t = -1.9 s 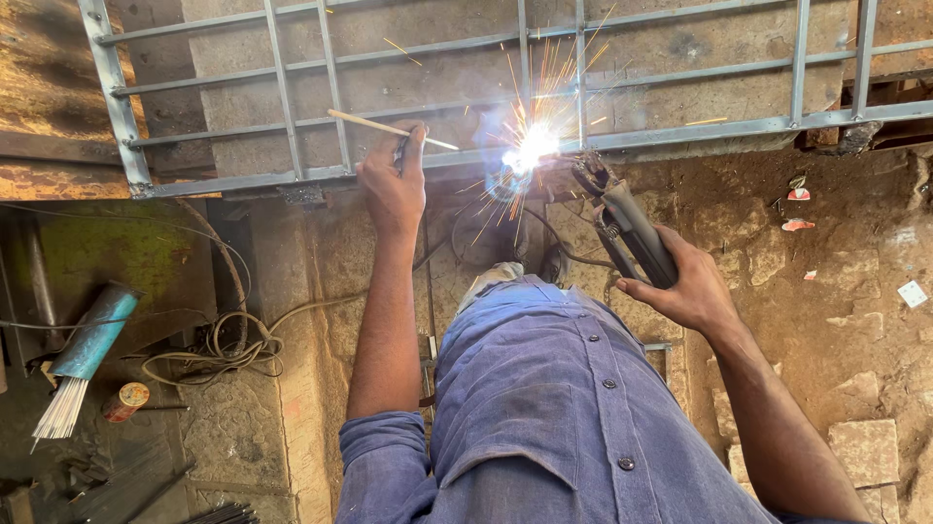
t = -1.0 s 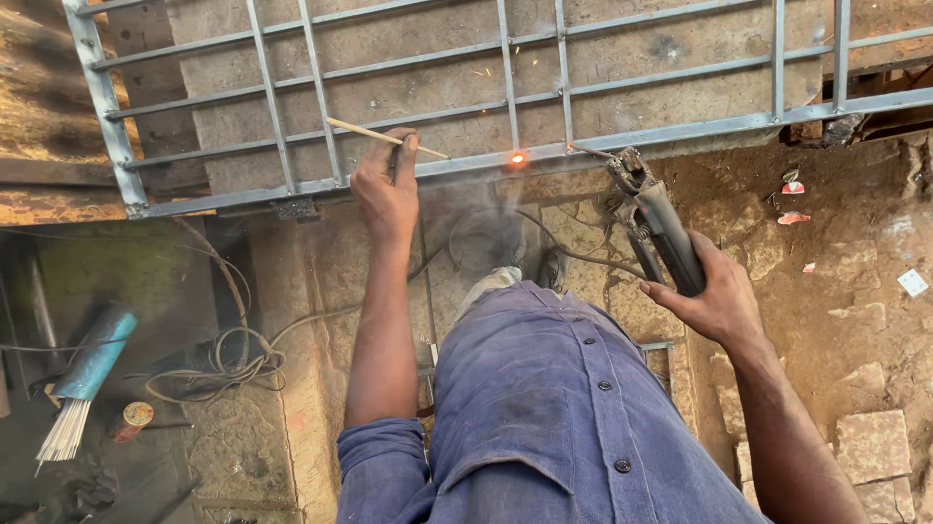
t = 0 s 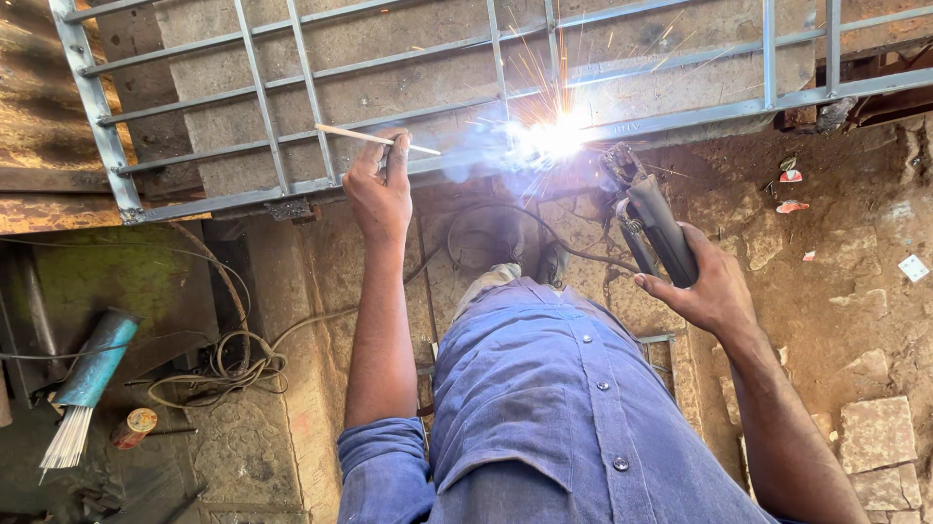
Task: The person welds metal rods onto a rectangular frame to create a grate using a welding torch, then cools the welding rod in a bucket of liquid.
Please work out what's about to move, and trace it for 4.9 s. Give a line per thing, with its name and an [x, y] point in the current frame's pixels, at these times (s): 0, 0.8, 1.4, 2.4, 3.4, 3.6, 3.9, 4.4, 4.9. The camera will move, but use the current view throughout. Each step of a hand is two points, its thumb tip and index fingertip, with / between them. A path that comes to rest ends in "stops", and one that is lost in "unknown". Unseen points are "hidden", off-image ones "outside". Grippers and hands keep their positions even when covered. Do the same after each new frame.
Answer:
black welding electrode holder: [652, 220] [653, 219] [652, 220] [800, 240] [759, 225] [761, 226] [758, 225] stops
long pale welding rod: [379, 140] [380, 141] [380, 138] [523, 182] [543, 206] stops
left hand: [402, 136]/[403, 132] [403, 140]/[402, 136] [404, 139]/[402, 130] [524, 190]/[534, 161] [545, 207]/[561, 179] stops
right hand: [637, 282]/[678, 224] [637, 282]/[680, 227] [639, 282]/[674, 225] [751, 294]/[810, 256] [738, 290]/[792, 235] [739, 288]/[794, 235] [737, 287]/[789, 232] [737, 285]/[787, 230] [735, 282]/[781, 225]

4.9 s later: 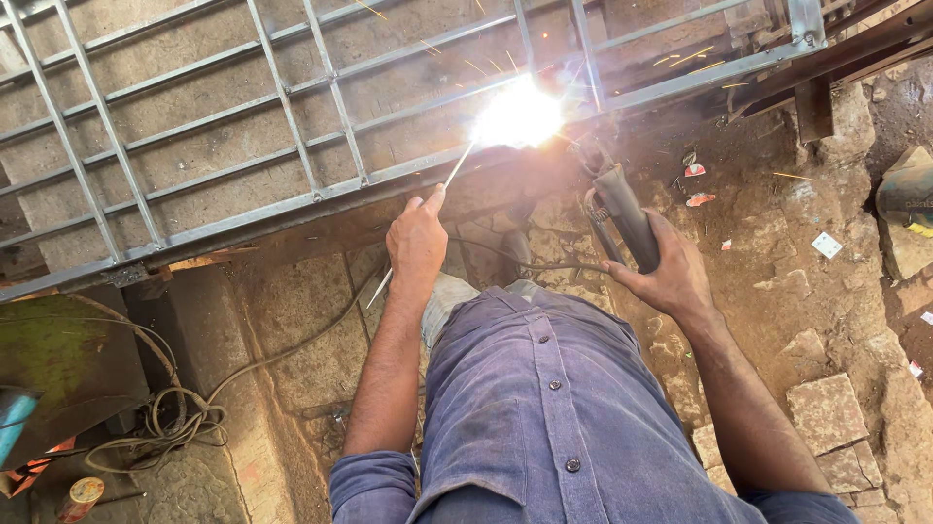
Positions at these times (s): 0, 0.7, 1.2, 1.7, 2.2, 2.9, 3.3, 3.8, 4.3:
black welding electrode holder: [620, 207] [621, 201] [678, 188] [669, 183] [668, 185] [663, 182] [665, 181] [665, 186] [661, 191]
right hand: [608, 268]/[646, 209] [607, 264]/[649, 205] [650, 247]/[694, 201] [644, 244]/[681, 198] [643, 243]/[679, 201] [638, 241]/[680, 190] [640, 242]/[675, 197] [640, 245]/[677, 196] [637, 248]/[674, 206]

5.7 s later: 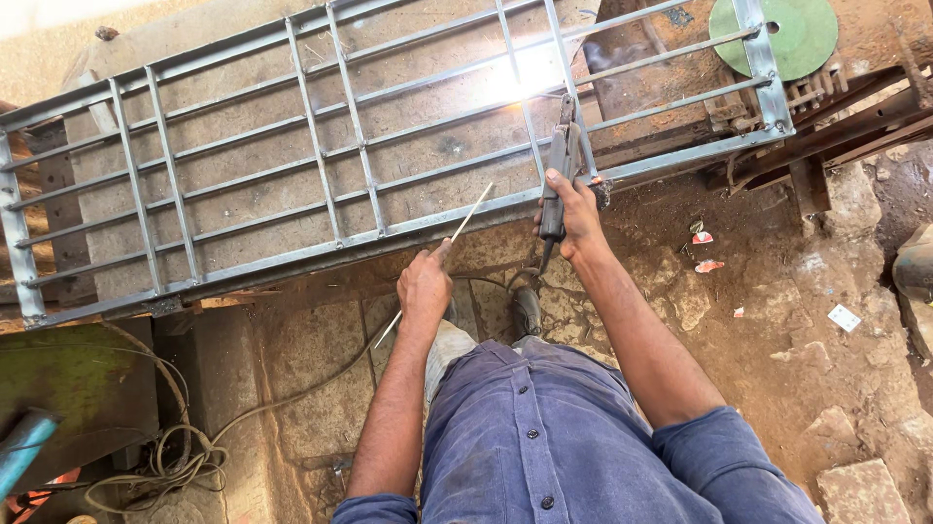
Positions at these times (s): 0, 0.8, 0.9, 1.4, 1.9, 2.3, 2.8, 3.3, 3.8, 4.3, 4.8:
black welding electrode holder: [560, 167] [573, 175] [578, 182] [572, 204] [576, 204] [571, 193] [566, 188] [608, 183] stops
long pale welding rod: [433, 265] [419, 274] [410, 272] [389, 223] [404, 212] [414, 213] [421, 211] [417, 213] stops
left hand: [437, 267]/[448, 242] [425, 273]/[429, 254] [415, 269]/[419, 247] [397, 225]/[405, 202] [413, 208]/[419, 187] [419, 216]/[425, 191] [426, 211]/[431, 188] [423, 212]/[428, 190] [425, 213]/[428, 191] [425, 210]/[429, 187] [424, 218]/[427, 197]
right hand: [551, 173]/[552, 184] [564, 188]/[563, 195] [568, 193]/[565, 202] [570, 213]/[563, 225] [576, 214]/[563, 222] [575, 203]/[560, 211] [564, 200]/[558, 212] [602, 195]/[595, 206] [596, 196]/[597, 192] [596, 200]/[590, 207] [597, 199]/[591, 209]

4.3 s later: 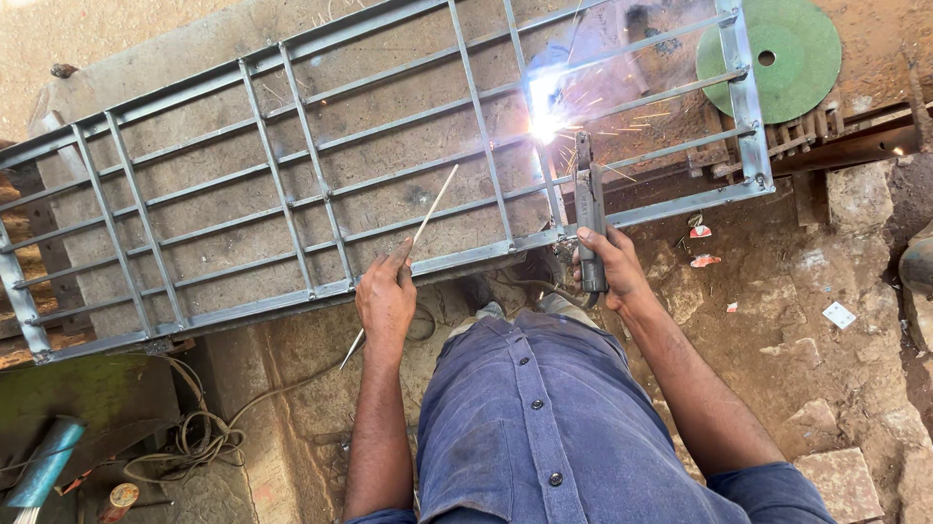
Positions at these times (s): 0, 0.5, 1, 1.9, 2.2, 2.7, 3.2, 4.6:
black welding electrode holder: [589, 211] [590, 210] [586, 207] [537, 126] [535, 131] [528, 132] [531, 132] [585, 105]
right hand: [584, 233]/[580, 234] [585, 231]/[581, 235] [585, 226]/[577, 229] [533, 125]/[522, 147] [530, 136]/[526, 156] [524, 142]/[524, 155] [522, 143]/[520, 158] [581, 111]/[578, 132]

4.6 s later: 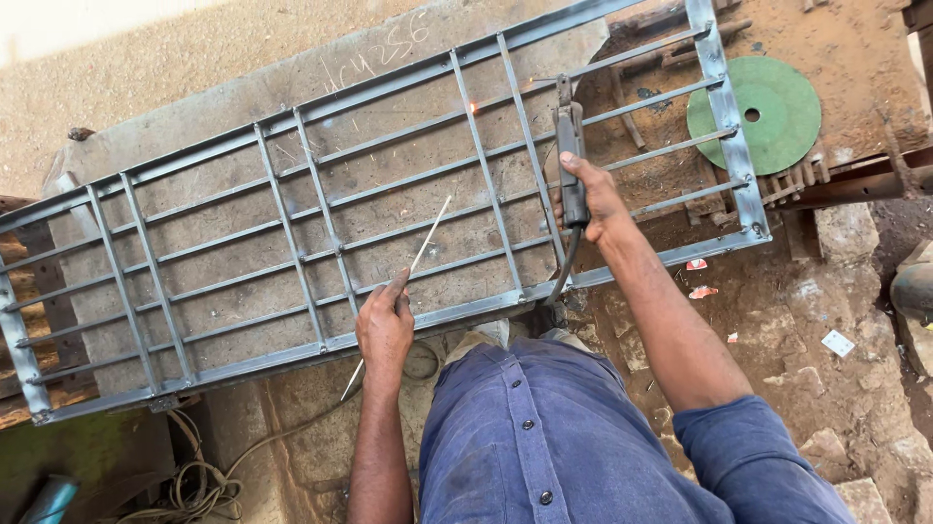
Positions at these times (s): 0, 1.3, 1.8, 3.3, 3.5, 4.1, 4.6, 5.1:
black welding electrode holder: [570, 151] [570, 152] [570, 151] [550, 292] [535, 274] [528, 251] [526, 245] [523, 244]
long pale welding rod: [397, 297] [409, 306] [410, 307] [375, 276] stops
left hand: [404, 294]/[404, 271] [417, 303]/[414, 281] [418, 303]/[415, 283] [375, 281]/[375, 257] stops
right hand: [566, 157]/[564, 176] [569, 155]/[561, 170] [572, 152]/[560, 170] [551, 344]/[563, 288] [550, 326]/[569, 272] [545, 299]/[562, 265] [539, 295]/[555, 262] [535, 292]/[554, 256]

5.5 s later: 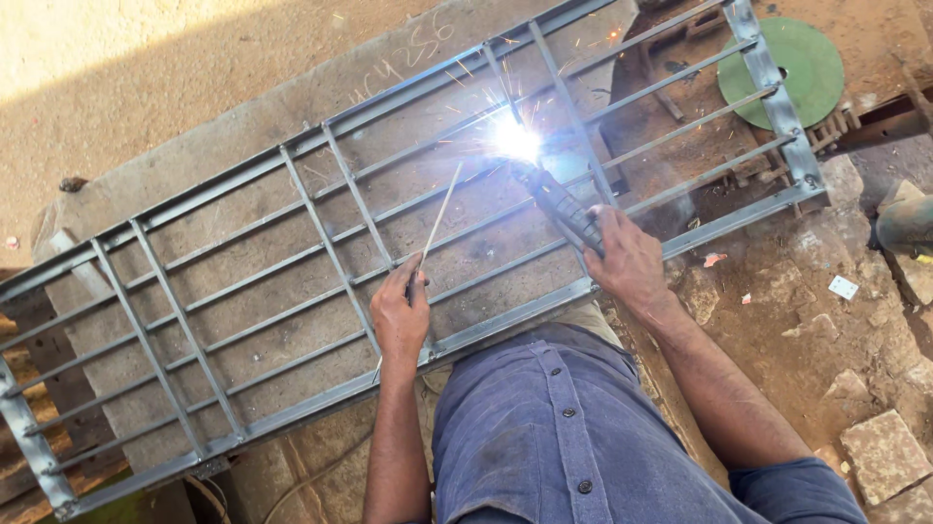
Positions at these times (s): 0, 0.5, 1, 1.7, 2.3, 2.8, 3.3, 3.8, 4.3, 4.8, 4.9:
black welding electrode holder: [563, 208] [563, 205] [572, 182] [576, 178] [579, 186] [578, 186] [583, 190] [589, 184] [596, 174] [645, 264] [641, 287]
long pale welding rod: [417, 272] [419, 264] [432, 224] [419, 246] [412, 260] [411, 259] [407, 260] [405, 255] [410, 254] [421, 260] [430, 259]
left hand: [419, 274]/[417, 252] [420, 266]/[420, 244] [427, 244]/[428, 220] [422, 246]/[421, 223] [413, 262]/[412, 241] [413, 261]/[413, 241] [410, 261]/[409, 240] [405, 261]/[404, 240] [408, 262]/[407, 242] [428, 263]/[424, 247] [433, 265]/[433, 246]
right hand: [584, 249]/[595, 214] [584, 248]/[595, 211] [591, 227]/[607, 189] [602, 228]/[609, 186] [596, 236]/[606, 197] [594, 231]/[606, 195] [597, 232]/[612, 197] [603, 225]/[625, 191] [607, 216]/[629, 181] [684, 295]/[638, 273] [710, 323]/[623, 291]

